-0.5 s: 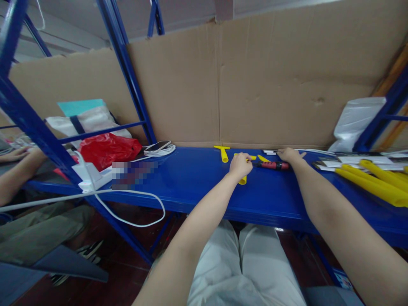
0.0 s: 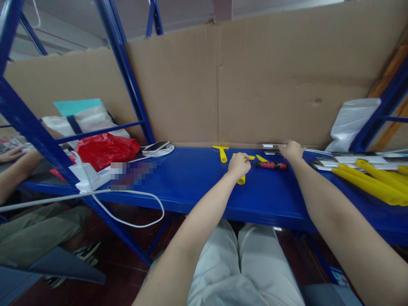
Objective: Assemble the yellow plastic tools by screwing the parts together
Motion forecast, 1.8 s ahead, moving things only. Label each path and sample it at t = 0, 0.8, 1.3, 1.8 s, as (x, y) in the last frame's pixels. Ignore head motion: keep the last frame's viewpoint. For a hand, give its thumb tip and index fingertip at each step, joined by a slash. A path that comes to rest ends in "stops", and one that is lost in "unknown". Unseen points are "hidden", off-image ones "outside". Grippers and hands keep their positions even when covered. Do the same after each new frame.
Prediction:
black and white card sleeve: (273, 146) (254, 151) (251, 148) (251, 150)
left hand: (245, 162)/(251, 160) (245, 153)/(249, 156) (238, 154)/(242, 156) (236, 153)/(241, 153)
right hand: (278, 145)/(281, 144) (263, 149)/(266, 145) (257, 156)/(259, 145) (260, 151)/(262, 149)

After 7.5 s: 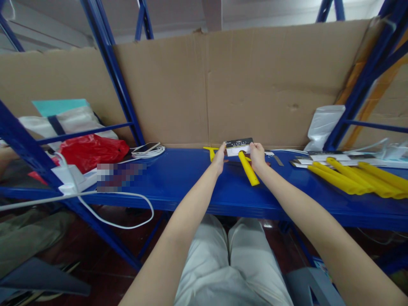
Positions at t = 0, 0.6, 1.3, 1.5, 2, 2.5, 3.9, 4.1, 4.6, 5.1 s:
yellow long-handled scraper: (247, 166) (245, 166) (234, 171) (232, 171) (234, 170) (240, 170) (238, 170) (237, 166) (242, 170) (254, 169)
black and white card sleeve: (239, 147) (234, 148) (235, 153) (234, 153) (236, 150) (241, 148) (239, 152) (230, 150) (231, 149) (243, 143)
left hand: (226, 142)/(231, 147) (231, 149)/(229, 146) (229, 150)/(225, 145) (228, 149)/(224, 145) (232, 148)/(229, 143) (244, 158)/(244, 157) (228, 145)/(235, 147) (220, 143)/(225, 145) (225, 141)/(228, 145) (235, 149)/(226, 142)
right hand: (250, 142)/(250, 145) (244, 145)/(243, 144) (234, 150)/(238, 147) (235, 150)/(238, 147) (239, 146)/(243, 144) (246, 144)/(249, 142) (248, 144)/(247, 143) (234, 153)/(235, 150) (234, 162)/(230, 157) (243, 158)/(240, 152)

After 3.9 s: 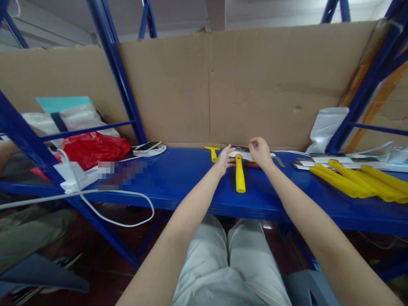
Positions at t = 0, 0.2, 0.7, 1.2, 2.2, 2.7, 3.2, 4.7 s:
yellow long-handled scraper: (240, 171) (238, 166) (243, 170) (255, 169) (343, 170) (340, 167) stops
black and white card sleeve: (240, 152) (232, 150) (233, 150) (244, 144) (317, 154) stops
yellow T-shaped scraper handle: (214, 154) (214, 154) (214, 154) (214, 154) (214, 154) (214, 154) (213, 152) (249, 145)
left hand: (230, 145)/(236, 147) (222, 143)/(227, 145) (226, 142)/(230, 145) (236, 150)/(227, 142) (236, 164)/(234, 148) (236, 164)/(237, 156) (222, 162)/(218, 157) (239, 150)/(240, 148)
right hand: (249, 144)/(248, 143) (235, 154)/(236, 150) (235, 162)/(231, 157) (244, 158)/(241, 152) (328, 167)/(320, 167) (317, 162)/(315, 164) (271, 150)/(266, 150) (266, 140)/(266, 139)

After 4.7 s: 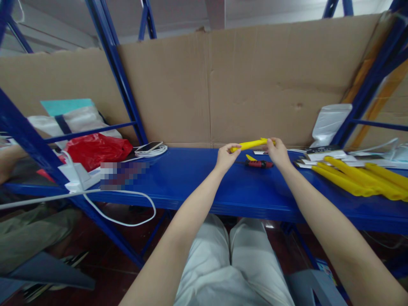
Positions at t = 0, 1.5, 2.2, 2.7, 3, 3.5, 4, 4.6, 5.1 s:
yellow T-shaped scraper handle: (250, 144) (241, 152) (232, 159) stops
metal scraper blade: (282, 160) (282, 160) (282, 160) (280, 160) (280, 160) (280, 159) (267, 156) (247, 151) (247, 153)
left hand: (240, 149)/(241, 147) (240, 157)/(240, 155) (238, 158)/(237, 156) (241, 162)/(240, 159) stops
right hand: (267, 139)/(267, 138) (248, 149)/(248, 145) (246, 153)/(244, 154) (278, 161)/(286, 161) (279, 164)/(284, 164) (278, 160)/(286, 166) (284, 161)/(286, 161) (250, 156)/(253, 158) (247, 160)/(252, 162)

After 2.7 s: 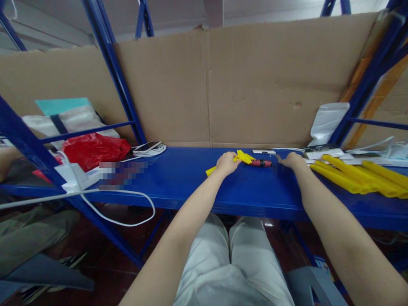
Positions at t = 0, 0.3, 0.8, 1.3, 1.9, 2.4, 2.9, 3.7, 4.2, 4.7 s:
metal scraper blade: (279, 159) (278, 158) (279, 158) (266, 155) (246, 150) stops
left hand: (240, 161)/(239, 158) (240, 161)/(239, 158) (240, 160)/(238, 158) (239, 160)/(238, 157) (239, 160)/(237, 157) (239, 160)/(237, 156) (239, 161)/(243, 151) stops
right hand: (277, 160)/(284, 160) (277, 162)/(282, 163) (276, 159)/(284, 164) (282, 159)/(285, 160) (249, 155)/(252, 157) (246, 159)/(251, 161) (246, 159)/(250, 161) (250, 155)/(251, 157) stops

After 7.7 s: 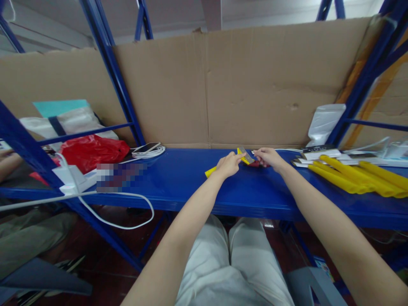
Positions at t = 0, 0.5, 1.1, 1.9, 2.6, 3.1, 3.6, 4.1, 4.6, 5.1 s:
red and black screwdriver: (256, 164) (254, 163) (289, 163) stops
small yellow clamp plate: hidden (249, 158) (249, 158) (252, 157) (260, 153) (257, 158) (257, 160) (256, 160) (258, 165) (258, 165)
right hand: (251, 152)/(256, 157) (248, 165)/(245, 163) (261, 161)/(256, 161) (260, 160)/(259, 160) (260, 145)/(260, 147) (251, 153)/(252, 156) (249, 158)/(251, 159) (247, 157)/(251, 160) (245, 160)/(252, 162) (243, 160)/(252, 161)

